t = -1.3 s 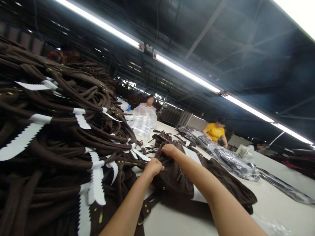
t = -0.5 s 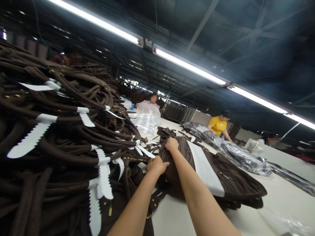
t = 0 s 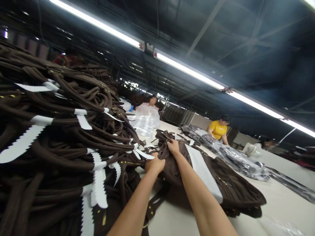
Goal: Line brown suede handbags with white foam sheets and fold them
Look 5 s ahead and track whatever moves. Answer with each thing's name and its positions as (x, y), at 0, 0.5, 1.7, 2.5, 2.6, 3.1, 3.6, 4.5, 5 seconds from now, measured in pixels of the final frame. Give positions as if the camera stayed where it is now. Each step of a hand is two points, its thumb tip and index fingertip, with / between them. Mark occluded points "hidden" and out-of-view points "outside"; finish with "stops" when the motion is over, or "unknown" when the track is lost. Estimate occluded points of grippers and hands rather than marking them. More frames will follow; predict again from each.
brown suede handbag with white foam band: (207, 176) (202, 173) (192, 173) (192, 176) (193, 176) (200, 179) (197, 178) (195, 173) (194, 163)
left hand: (163, 159)/(159, 156) (162, 159)/(165, 148) (163, 164)/(166, 157) (162, 167)/(166, 157) (162, 167)/(165, 157) (161, 166)/(165, 157) (162, 165)/(166, 157) (164, 158)/(166, 154) (165, 150)/(166, 147)
right hand: (168, 140)/(167, 139) (163, 149)/(166, 146) unknown

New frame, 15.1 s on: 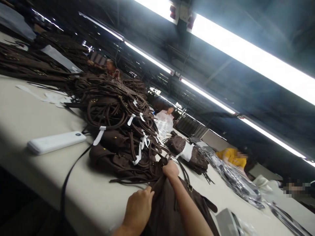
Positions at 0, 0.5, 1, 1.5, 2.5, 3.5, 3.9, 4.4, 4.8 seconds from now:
brown suede handbag with tassels: (177, 213) (182, 228) (171, 219) (176, 223) (184, 207) (184, 198) (185, 195) (183, 197) (192, 198)
left hand: (149, 191)/(151, 193) (147, 195)/(143, 205) (143, 180)/(141, 180) outside/(154, 206) (172, 193)/(165, 193) (163, 198)/(169, 205) (154, 184)/(166, 188) (152, 188)/(165, 189) (168, 183)/(173, 180)
right hand: (163, 167)/(165, 165) (153, 173)/(161, 164) outside outside (202, 235)/(203, 230) outside/(205, 232) outside outside outside/(216, 228)

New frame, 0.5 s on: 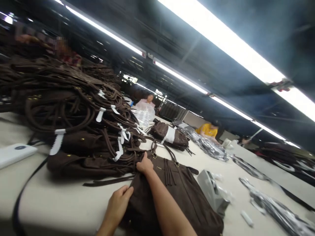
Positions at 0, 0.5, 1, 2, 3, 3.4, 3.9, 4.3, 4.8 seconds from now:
brown suede handbag with tassels: (170, 200) (159, 197) (164, 199) (170, 183) (169, 176) (170, 174) (168, 176) (175, 175) (167, 179)
left hand: (133, 187)/(130, 197) (126, 175)/(123, 175) (131, 229)/(142, 194) (157, 177)/(151, 178) (150, 184)/(157, 187) (139, 175)/(152, 174) (138, 178)/(151, 175) (152, 169)/(157, 165) (150, 189)/(167, 190)
right hand: (138, 165)/(145, 154) (183, 234)/(175, 212) outside (186, 199)/(187, 195) (195, 203)/(189, 195) (200, 209)/(193, 196) (182, 221)/(189, 205) (200, 201)/(196, 190) (199, 210)/(190, 205)

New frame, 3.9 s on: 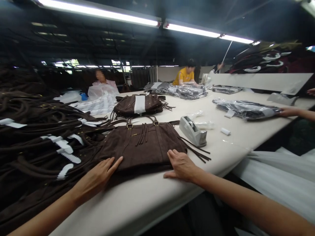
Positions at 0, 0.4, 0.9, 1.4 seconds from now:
brown suede handbag with tassels: (139, 149) (140, 147) (132, 157) (134, 155)
left hand: (105, 174)/(121, 161) (104, 163)/(112, 153) (114, 180)/(134, 168) (129, 176)/(141, 168)
right hand: (164, 177)/(169, 159) (176, 152)/(170, 144) (177, 158)/(169, 160) (159, 165)/(158, 165)

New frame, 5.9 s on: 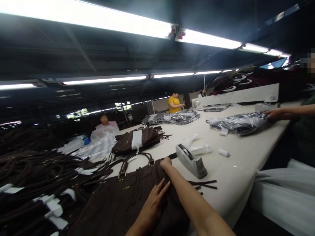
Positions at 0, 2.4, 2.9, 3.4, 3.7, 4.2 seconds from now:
brown suede handbag with tassels: (133, 203) (131, 212) (130, 223) (131, 224) (126, 222) (125, 219)
left hand: (158, 203)/(169, 185) (162, 200)/(161, 187) (156, 200)/(159, 185) (157, 200)/(159, 185) (163, 200)/(164, 185) (167, 199)/(165, 181)

